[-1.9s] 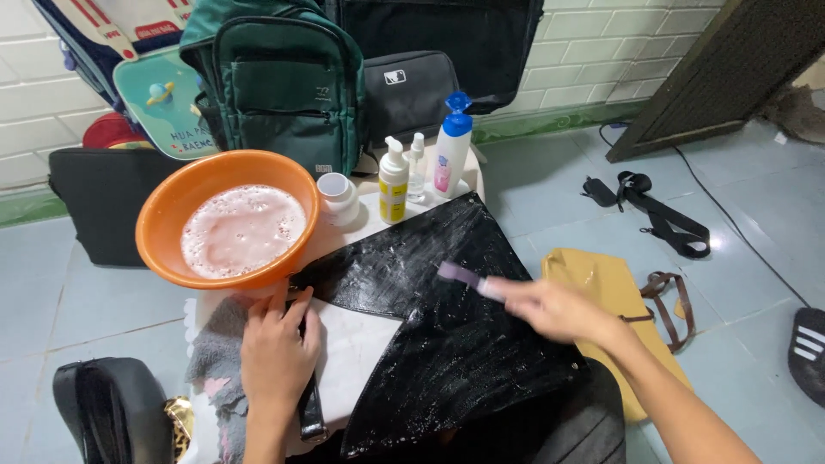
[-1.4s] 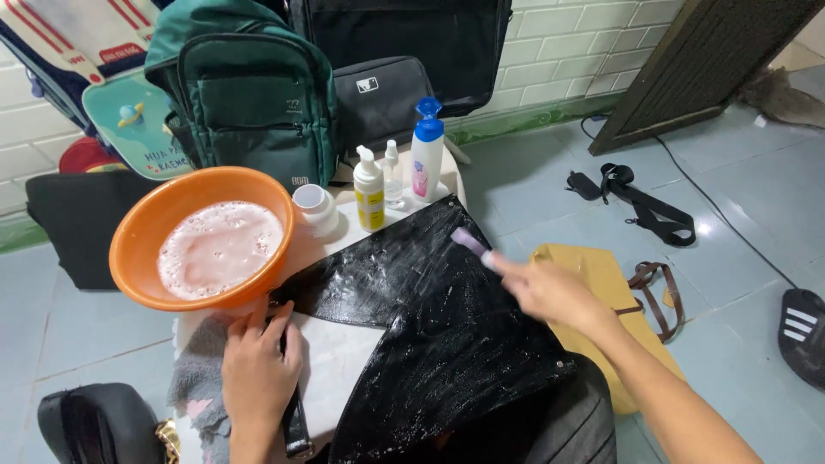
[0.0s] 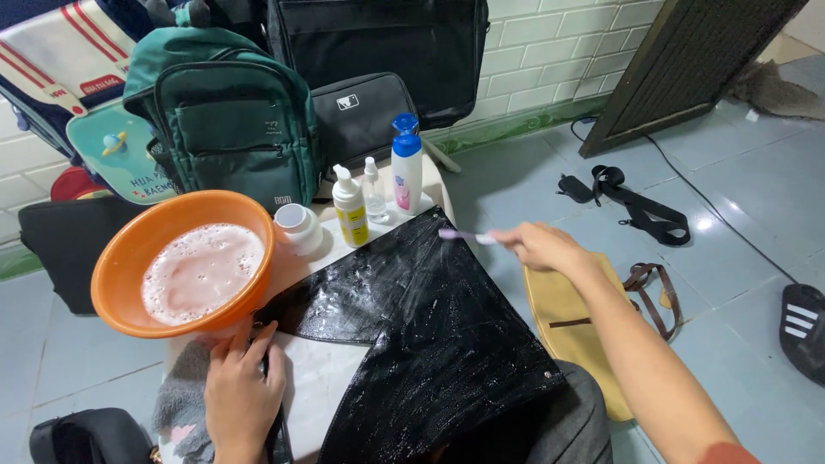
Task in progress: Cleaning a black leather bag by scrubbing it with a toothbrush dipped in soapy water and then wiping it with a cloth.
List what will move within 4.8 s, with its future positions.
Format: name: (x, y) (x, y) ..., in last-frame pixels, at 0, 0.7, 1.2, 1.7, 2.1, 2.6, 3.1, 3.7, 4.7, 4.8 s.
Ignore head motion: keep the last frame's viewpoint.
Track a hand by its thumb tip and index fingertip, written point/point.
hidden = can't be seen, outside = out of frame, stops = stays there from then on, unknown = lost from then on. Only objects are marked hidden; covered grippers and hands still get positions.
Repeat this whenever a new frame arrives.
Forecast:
purple and white toothbrush: (477, 237) (492, 238) (502, 273) (450, 352) (423, 368) (395, 422) (387, 445) outside (449, 406) (465, 364)
black leather bag: (428, 338) (428, 338) (428, 338) (428, 338) (428, 338) (428, 338) (443, 328) (439, 327) (439, 332) (432, 337)
left hand: (273, 352)/(270, 327) (272, 353)/(271, 328) (271, 352)/(271, 326) (276, 353)/(272, 329) (278, 352)/(274, 328) (277, 447)/(270, 430) outside outside outside outside/(353, 462)
right hand: (523, 250)/(492, 241) (538, 239)/(508, 233) (556, 286)/(518, 271) (473, 363)/(437, 360) (468, 392)/(429, 364) (445, 460)/(412, 421) outside/(400, 434) outside/(402, 459) (489, 458)/(463, 408) (496, 401)/(477, 366)

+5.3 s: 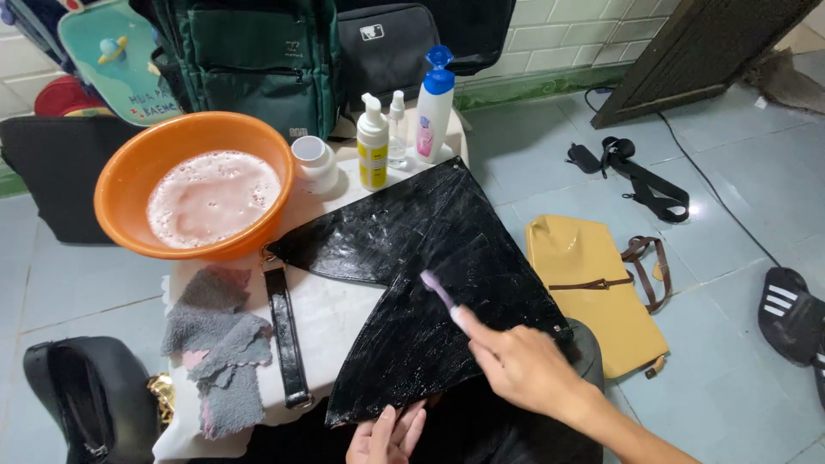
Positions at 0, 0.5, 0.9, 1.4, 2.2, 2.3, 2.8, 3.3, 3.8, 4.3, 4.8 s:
purple and white toothbrush: (451, 307) (491, 240) (441, 315) (472, 293) (459, 390) (508, 341) (482, 399) (550, 364) (567, 369) (544, 332) (467, 352)
left hand: (381, 416)/(392, 420) (407, 413)/(416, 422) (403, 410)/(422, 415) (413, 419)/(422, 400) (419, 395)/(456, 372) (426, 392)/(449, 357) (438, 383)/(477, 388) (464, 375)/(499, 354) (508, 340)/(527, 367) (513, 351)/(527, 370) (479, 369)/(508, 361)
right hand: (481, 349)/(458, 312) (508, 274)/(501, 244) (473, 358)/(449, 318) (499, 336)/(486, 295) (500, 436)/(477, 393) (531, 381)/(519, 341) (518, 453)/(503, 405) (564, 418)/(561, 373) (575, 420)/(576, 379) (566, 374)/(558, 333) (515, 392)/(475, 353)

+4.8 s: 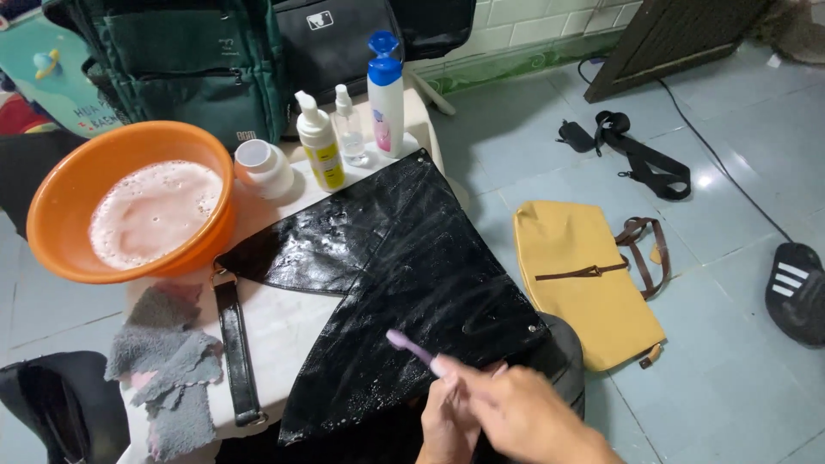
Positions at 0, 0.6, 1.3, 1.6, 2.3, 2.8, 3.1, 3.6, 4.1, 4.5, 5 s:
purple and white toothbrush: (429, 361) (407, 413) (390, 368) (409, 365) (421, 430) (405, 458) (407, 434) (486, 395) (541, 363) (512, 388) (517, 346)
left hand: (450, 375)/(482, 365) (361, 419)/(418, 403) (273, 456)/(319, 402) (301, 435)/(334, 396) (297, 424)/(336, 387) (298, 424)/(333, 385) (336, 410)/(372, 382) (397, 383)/(436, 374) (478, 341)/(505, 363) (488, 336)/(507, 350) (464, 349)/(510, 379)
right hand: (479, 402)/(438, 361) outside/(422, 419) (424, 428)/(403, 380) (437, 421)/(423, 371) outside/(462, 442) outside/(429, 442) outside/(429, 455) (497, 458)/(500, 421) (551, 419)/(558, 391) (531, 443)/(525, 399) (538, 402)/(536, 356)

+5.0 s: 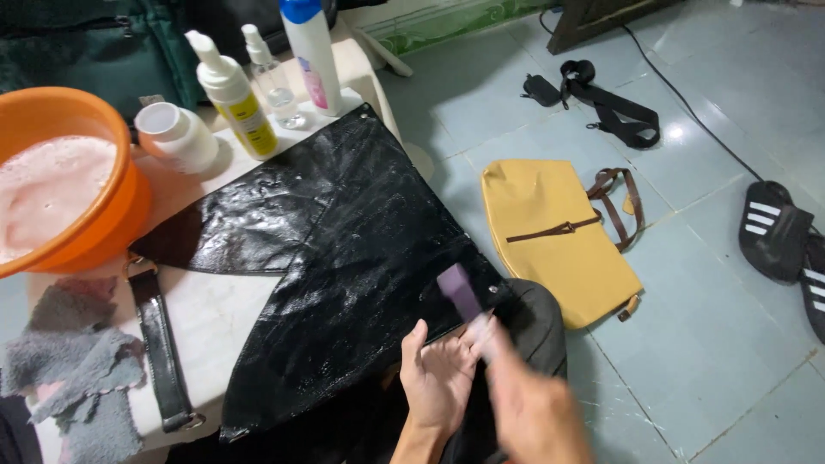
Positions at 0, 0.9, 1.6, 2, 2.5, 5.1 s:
purple and white toothbrush: (474, 317) (428, 303) (346, 381) (405, 352) (400, 284) (414, 419)
black leather bag: (352, 266) (356, 267) (347, 271) (329, 276) (326, 277) (360, 266)
left hand: (417, 326)/(467, 353) (385, 356)/(411, 382) (325, 396)/(373, 373) (296, 414)/(328, 351) (283, 429)/(313, 363) (312, 418)/(363, 396)
right hand: (499, 373)/(495, 325) (465, 357)/(451, 302) (401, 425)/(359, 388) (447, 388)/(431, 353) (431, 336)/(419, 284) (455, 461)/(441, 418)

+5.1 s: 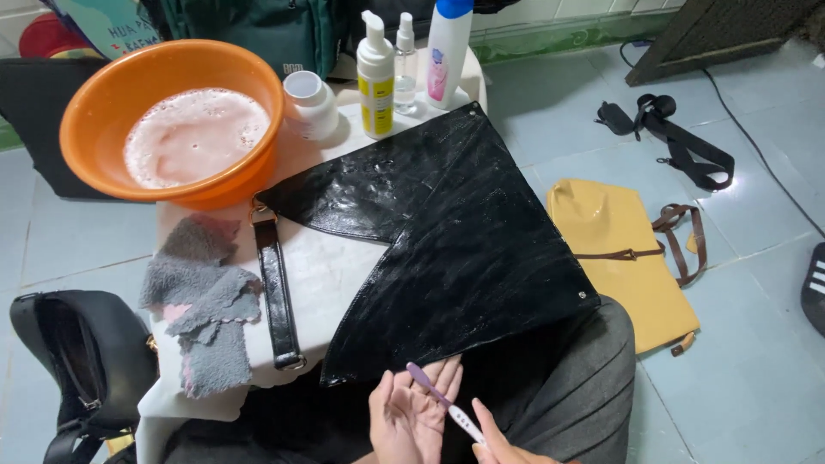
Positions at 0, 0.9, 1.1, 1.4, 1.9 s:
purple and white toothbrush: (450, 407) (574, 327) (573, 290) (570, 274) (547, 251)
left hand: (386, 377)/(436, 365) (515, 311)/(551, 293) (518, 303)/(561, 299) (520, 305)/(564, 306) (510, 317)/(539, 307)
right hand: (486, 454)/(477, 410) (582, 382)/(586, 343) (593, 343)/(591, 307) (583, 320)/(579, 277) (563, 301)/(558, 259)

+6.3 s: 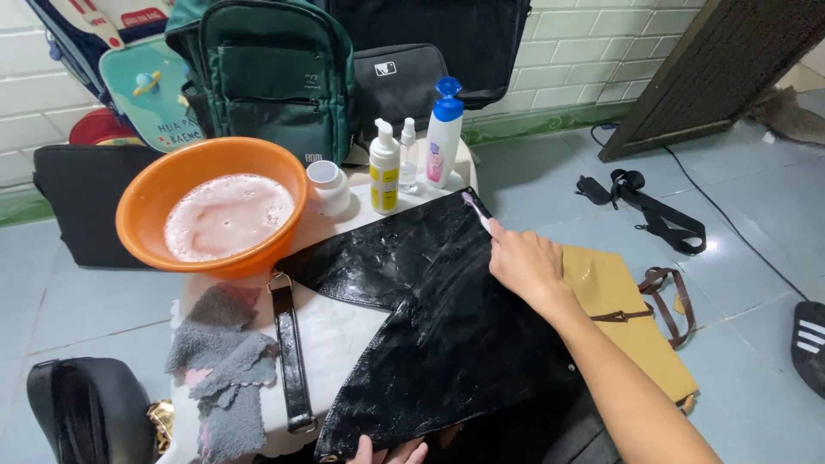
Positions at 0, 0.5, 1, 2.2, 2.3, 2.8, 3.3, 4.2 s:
purple and white toothbrush: (483, 220) (439, 281) (488, 229) (398, 275) (392, 273) (347, 271) (342, 252) (352, 306)
right hand: (494, 244)/(486, 230) (474, 300)/(453, 286) (510, 251)/(499, 238) (427, 306)/(407, 279) (424, 296)/(399, 278) (377, 295)/(360, 275) (369, 281)/(362, 265) (389, 331)/(364, 311)

